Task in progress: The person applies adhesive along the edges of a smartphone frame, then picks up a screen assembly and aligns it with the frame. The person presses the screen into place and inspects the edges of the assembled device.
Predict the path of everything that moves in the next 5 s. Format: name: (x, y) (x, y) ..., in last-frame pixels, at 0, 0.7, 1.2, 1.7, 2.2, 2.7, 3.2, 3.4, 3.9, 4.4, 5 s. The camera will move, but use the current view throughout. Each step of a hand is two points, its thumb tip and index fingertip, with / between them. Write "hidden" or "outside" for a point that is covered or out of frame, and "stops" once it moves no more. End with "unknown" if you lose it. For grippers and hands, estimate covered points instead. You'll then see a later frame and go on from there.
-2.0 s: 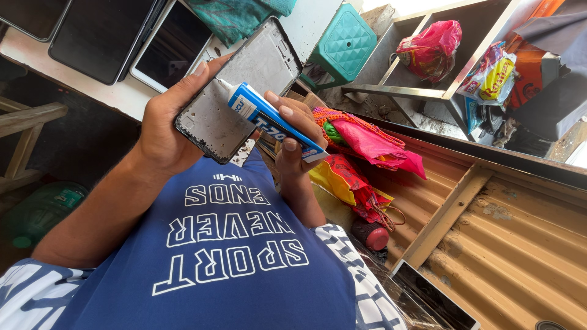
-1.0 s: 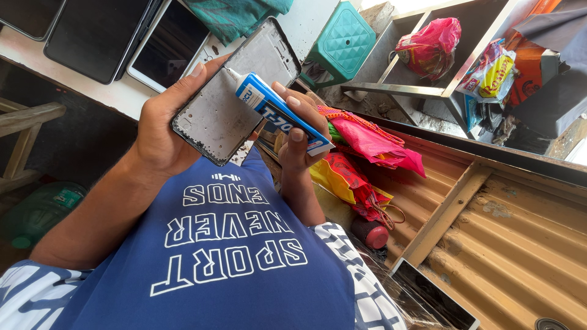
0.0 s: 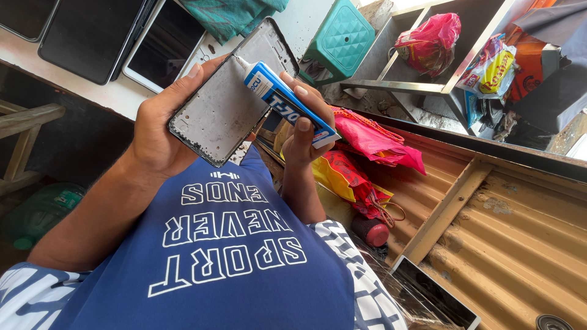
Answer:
smartphone frame with grey inner plate: (233, 92) (233, 93) (232, 94) (231, 94) (230, 95) (232, 97) (232, 103) (227, 102) (221, 86) stops
blue and white T-7000 glue tube: (288, 104) (293, 99) (297, 95) (302, 91) (308, 86) (313, 83) (332, 73) (338, 76) (288, 128) (254, 124) (256, 121)
left hand: (190, 72)/(241, 57) (189, 73)/(239, 59) (189, 74)/(242, 61) (190, 74)/(244, 62) (190, 76)/(242, 63) (192, 76)/(245, 62) (187, 79)/(242, 72) (181, 71)/(238, 85) (174, 57)/(228, 53) (176, 65)/(226, 59) (174, 66)/(226, 58)
right hand: (305, 120)/(302, 92) (310, 116)/(309, 87) (313, 111)/(313, 82) (319, 106)/(320, 79) (323, 103)/(324, 77) (328, 99)/(330, 71) (351, 89)/(348, 66) (361, 87)/(349, 68) (311, 145)/(303, 113) (270, 140)/(263, 108) (273, 136)/(266, 106)

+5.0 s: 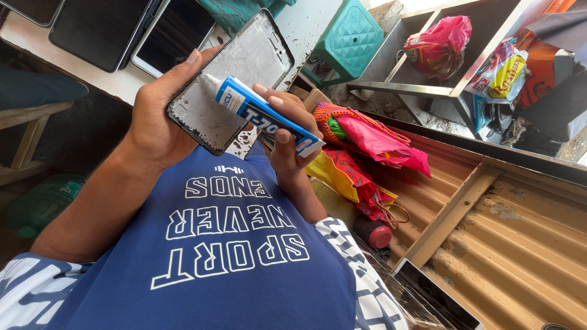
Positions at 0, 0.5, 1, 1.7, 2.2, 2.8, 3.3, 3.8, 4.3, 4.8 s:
smartphone frame with grey inner plate: (231, 79) (231, 79) (233, 71) (197, 86) (178, 75) outside outside outside outside outside
blue and white T-7000 glue tube: (266, 116) (253, 129) (261, 117) (315, 36) (324, 43) (334, 50) (249, 105) (240, 109) (240, 110) (245, 109)
left hand: (186, 56)/(238, 51) (185, 52)/(238, 50) (188, 43)/(237, 37) (142, 50)/(213, 47) (162, 44)/(222, 47) outside outside (155, 23)/outside (172, 34)/outside (188, 39)/outside
right hand: (283, 131)/(277, 101) (267, 145)/(260, 114) (279, 133)/(272, 102) (333, 48)/(319, 33) unknown

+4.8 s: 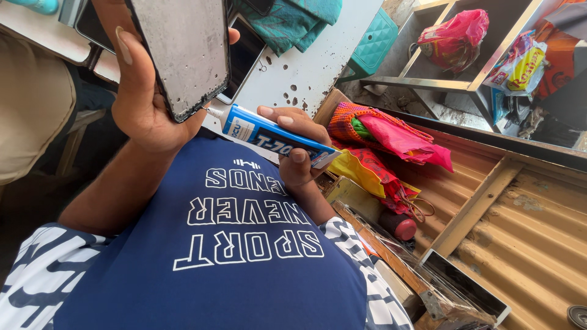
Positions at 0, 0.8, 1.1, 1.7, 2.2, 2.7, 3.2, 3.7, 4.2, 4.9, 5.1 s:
smartphone frame with grey inner plate: (181, 46) (182, 51) (180, 53) (177, 55) (175, 56) (173, 55) (175, 55) (172, 52) (179, 57) stops
blue and white T-7000 glue tube: (276, 138) (279, 137) (278, 136) (278, 135) (274, 136) (276, 133) (279, 132) (343, 96) (292, 134) (282, 136) (283, 136)
left hand: (227, 82)/(123, 35) (228, 84)/(122, 39) (225, 81)/(121, 46) (212, 79)/(125, 46) (215, 77)/(120, 44) (180, 85)/(133, 24) (111, 51)/(179, 25) (89, 16)/outside (172, 70)/(129, 3) (218, 84)/(135, 49) (216, 81)/(130, 43)
right hand: (295, 152)/(284, 121) (298, 151)/(289, 120) (300, 152)/(288, 120) (297, 148)/(288, 119) (294, 150)/(284, 121) (296, 149)/(286, 118) (299, 146)/(291, 117) (371, 110)/(355, 86) (317, 148)/(309, 120) (301, 149)/(293, 121) (302, 150)/(294, 121)

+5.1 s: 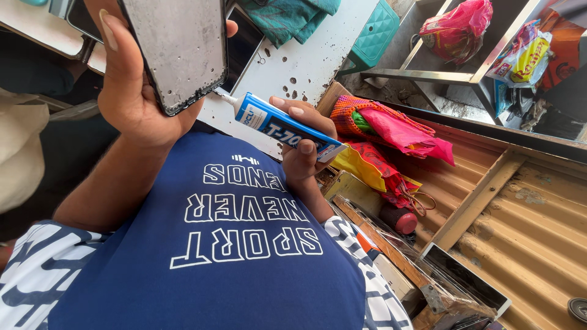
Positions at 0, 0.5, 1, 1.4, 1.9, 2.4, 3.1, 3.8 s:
smartphone frame with grey inner plate: (178, 44) (178, 44) (162, 24) (175, 35) (183, 35) (175, 31) outside outside
blue and white T-7000 glue tube: (286, 127) (287, 127) (365, 88) (328, 111) (300, 114) (293, 113) (212, 77) outside
left hand: (217, 67)/(121, 22) (210, 64)/(106, 13) (92, 0)/outside (116, 45)/outside (114, 26)/outside (116, 34)/outside outside outside
right hand: (306, 142)/(297, 112) (309, 141)/(301, 111) (388, 93)/(371, 77) (348, 125)/(343, 97) (312, 131)/(314, 101) (307, 129)/(308, 100) (224, 92)/(226, 59) outside

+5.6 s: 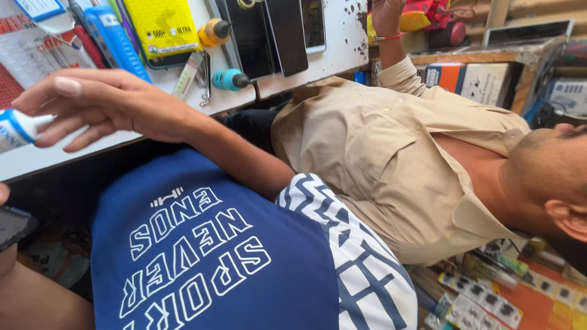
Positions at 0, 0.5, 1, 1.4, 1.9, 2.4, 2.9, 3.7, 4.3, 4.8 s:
smartphone frame with grey inner plate: (14, 227) outside outside outside outside outside hidden hidden hidden (287, 135)
blue and white T-7000 glue tube: (13, 129) outside outside outside (17, 138) (59, 111) (145, 202) (237, 187) (266, 158) (289, 146)
right hand: (76, 88)/(27, 100) (184, 118)/(172, 114) (193, 101)/(191, 86) (173, 85)/(165, 64) (161, 110)/(156, 96) (260, 163)/(263, 156) (280, 190)/(282, 185) (342, 188)/(347, 184) (352, 204)/(357, 202) (352, 219)/(356, 217)

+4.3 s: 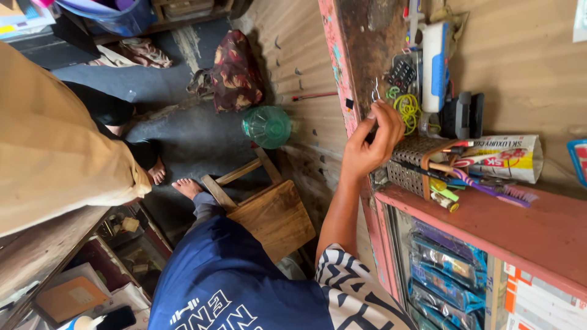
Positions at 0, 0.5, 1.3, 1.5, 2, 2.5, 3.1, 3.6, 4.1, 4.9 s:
blue and white T-7000 glue tube: (78, 324) (36, 312) outside outside outside outside outside outside outside outside
left hand: (22, 275)/(58, 242) outside/(43, 285) outside outside outside outside outside outside outside outside
right hand: (373, 112)/(375, 103) (415, 123)/(419, 113) outside outside outside outside outside outside outside outside

